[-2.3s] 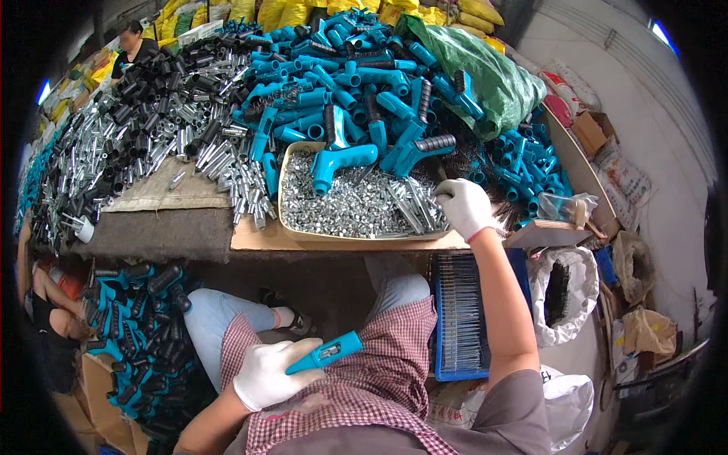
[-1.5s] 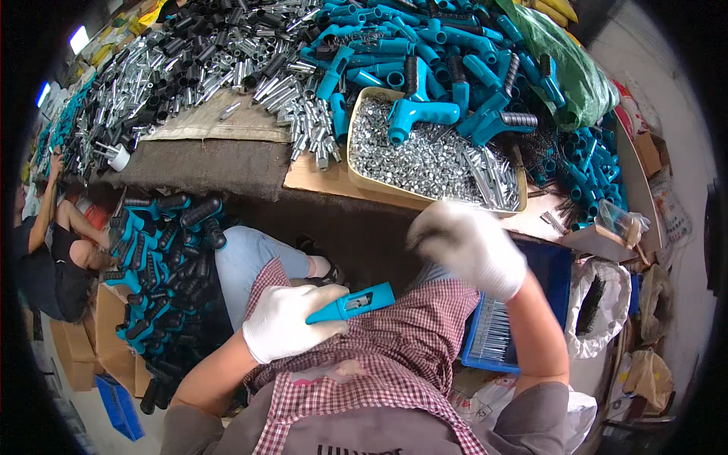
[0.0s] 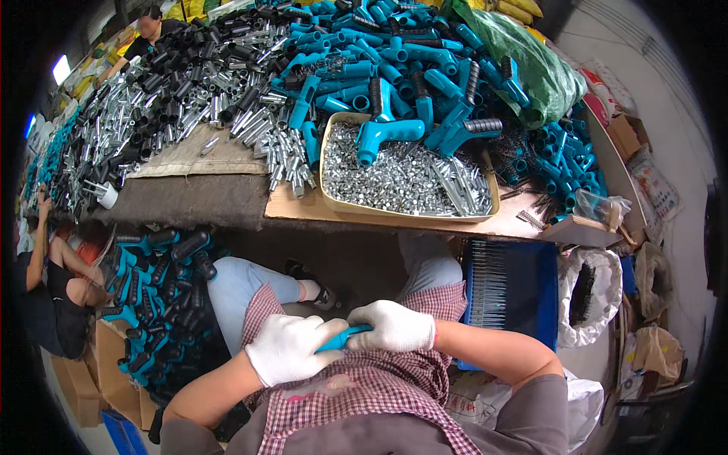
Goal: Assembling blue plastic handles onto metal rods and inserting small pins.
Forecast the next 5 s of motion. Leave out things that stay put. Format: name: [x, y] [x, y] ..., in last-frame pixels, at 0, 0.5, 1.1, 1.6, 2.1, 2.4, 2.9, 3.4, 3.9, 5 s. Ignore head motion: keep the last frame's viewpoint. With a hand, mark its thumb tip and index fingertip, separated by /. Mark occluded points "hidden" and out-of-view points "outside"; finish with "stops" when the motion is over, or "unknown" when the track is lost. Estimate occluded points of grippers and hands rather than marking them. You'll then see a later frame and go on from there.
teal slotted barrel with metal end: [344, 337] [342, 302] [341, 309] [326, 311] [345, 302] [340, 306] [334, 291] [310, 270] [258, 262] [219, 266]
left hand: [337, 355]/[341, 329] [329, 327]/[332, 291] [324, 331]/[331, 288] [328, 329]/[329, 275] [332, 327]/[330, 286] [327, 330]/[326, 299] [326, 318]/[320, 287] [307, 303]/[299, 275] [264, 293]/[256, 267] [206, 281]/[235, 267]
right hand: [349, 349]/[351, 334] [422, 191]/[426, 186] [365, 271]/[362, 262] [342, 322]/[339, 297] [404, 213]/[406, 205] [425, 189]/[425, 185] [434, 188]/[438, 183] [314, 289]/[330, 284] [255, 281]/[275, 273] [247, 118]/[244, 109]

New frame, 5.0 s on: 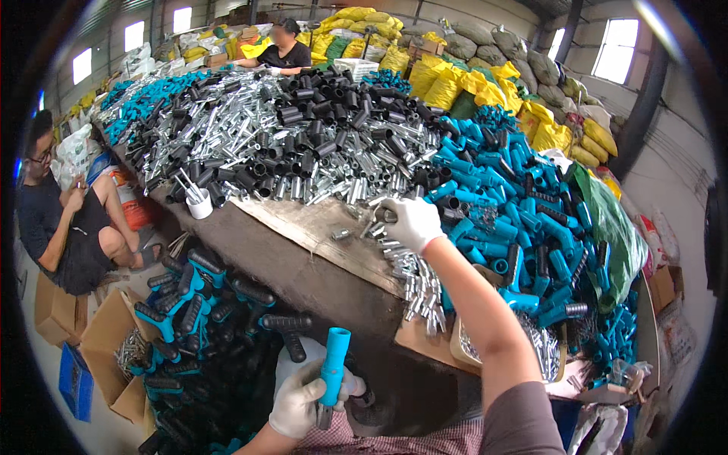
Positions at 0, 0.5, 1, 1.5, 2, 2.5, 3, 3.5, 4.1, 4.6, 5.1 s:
teal slotted barrel with metal end: [333, 367] [382, 403] [432, 436] [435, 444] [443, 439] [447, 441] [455, 443] [448, 441] [408, 433] [407, 420] [405, 428]
black grip sleeve: [387, 215] [454, 319] [481, 418] [478, 422] [504, 404] [488, 408] [458, 443] [449, 442] [430, 427] [411, 419] [410, 427]
teal pistol handle with black grip: [519, 301] [519, 301] [519, 301] [519, 301] [519, 301] [519, 301] [519, 301] [519, 301] [519, 301] [506, 292] [497, 397]
left hand: [323, 382]/[343, 370] [373, 417]/[382, 398] [424, 451]/[418, 440] outside/[426, 446] [434, 454]/[430, 443] [451, 443]/[446, 436] outside/[448, 427] outside/[449, 428] [424, 448]/[433, 412] [418, 441]/[412, 401] [412, 448]/[411, 412]
right hand: [388, 222]/[385, 209] [460, 338]/[465, 308] [495, 426]/[490, 403] [499, 423]/[501, 402] [509, 415]/[501, 387] [490, 414]/[501, 384] [486, 437]/[486, 418] [574, 374]/[574, 373] [453, 423]/[448, 405] [512, 296]/[515, 283] [488, 408]/[510, 383]

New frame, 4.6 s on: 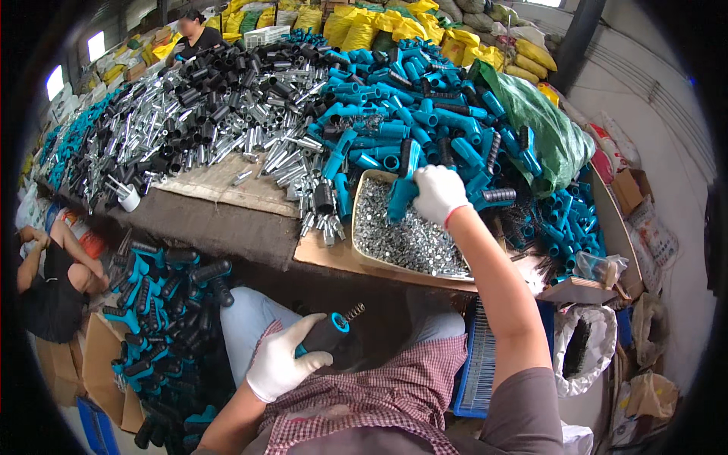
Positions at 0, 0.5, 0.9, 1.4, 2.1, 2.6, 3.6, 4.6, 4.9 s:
teal slotted barrel with metal end: [320, 338] [320, 347] [321, 356] [297, 402] [300, 382] [302, 369] hidden [345, 322] [346, 330]
black grip sleeve: [323, 336] [325, 345] [325, 353] [331, 392] [339, 365] [327, 361] [324, 389] [356, 355] [359, 362]
teal pistol handle with black grip: [409, 191] [410, 298] [405, 311] [397, 343] [400, 374] [395, 345] [389, 384] [364, 382] [372, 388]
silver metal nozzle tip: [242, 177] [242, 177] [242, 177] [242, 177] [242, 177] [242, 177] [242, 177] [217, 177] [209, 177]
dark coil spring: [355, 312] [357, 325] [354, 338] hidden hidden hidden hidden hidden hidden
left hand: [337, 360]/[322, 317] [334, 369]/[323, 329] [328, 378]/[322, 338] [319, 395]/[338, 388] [326, 383]/[332, 348] [332, 380]/[326, 349] [318, 382]/[315, 365] [240, 173]/[233, 167] [224, 179]/[221, 172]
right hand: [422, 196]/[422, 182] [413, 315]/[427, 281] [414, 324]/[427, 291] [388, 376]/[369, 377] [392, 351]/[368, 353] [450, 308]/[420, 292] [407, 336]/[383, 325] [342, 351]/[334, 328] [344, 345]/[331, 331]

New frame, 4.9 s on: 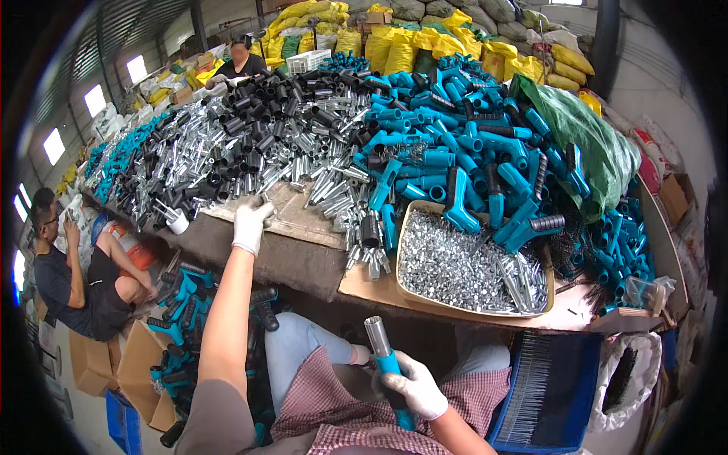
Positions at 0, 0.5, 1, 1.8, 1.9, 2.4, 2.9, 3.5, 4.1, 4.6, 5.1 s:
teal slotted barrel with metal end: [387, 362] [379, 367] [392, 381] [425, 380] [423, 383] [418, 389] [412, 395] [413, 396] [411, 395] [393, 360] hidden
black grip sleeve: [396, 394] hidden hidden hidden hidden hidden hidden hidden hidden [376, 371] hidden
teal pistol handle with black grip: [405, 420] [454, 392] [467, 403] [506, 412] [503, 410] [502, 401] [485, 399] [488, 397] [488, 394] [345, 390] [365, 398]
silver metal nozzle tip: [259, 204] [332, 333] [344, 352] [365, 344] [373, 348] [362, 364] [370, 387] [368, 389] [361, 385] hidden hidden
left hand: [274, 207]/[271, 199] [345, 334]/[335, 325] [350, 352]/[342, 336] [367, 343]/[366, 328] [371, 347]/[372, 333] [367, 367]/[369, 358] [360, 391]/[371, 369] [354, 398]/[365, 382] [359, 400]/[362, 382] [340, 417]/[352, 370] [364, 401]/[362, 378]
right hand: [383, 377]/[372, 361] [378, 381]/[381, 347] [388, 397]/[391, 363] [426, 393]/[429, 361] [421, 394]/[424, 362] [409, 400]/[414, 369] [396, 406]/[401, 381] [397, 406]/[401, 382] [396, 405]/[400, 381] [407, 338]/[406, 340] [367, 380]/[368, 381]

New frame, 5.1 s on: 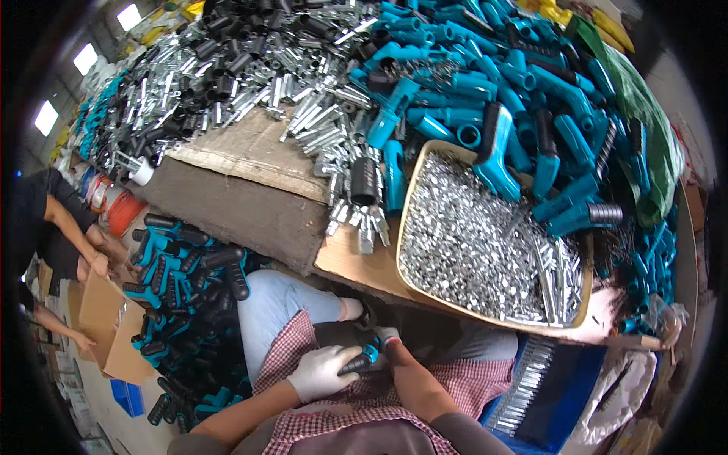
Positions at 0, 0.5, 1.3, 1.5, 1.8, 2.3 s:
teal pistol handle with black grip: [362, 358] [416, 338] hidden hidden hidden [150, 384]
left hand: [357, 378]/[359, 349] [404, 359]/[399, 338] [393, 345]/[392, 338] [393, 347]/[393, 341] [398, 344]/[396, 339] [151, 411]/[143, 364]
right hand: [368, 330]/[370, 330] [416, 308]/[409, 307] [398, 311]/[398, 304] [400, 309]/[396, 302] [402, 304]/[400, 301] [454, 312]/[446, 304]

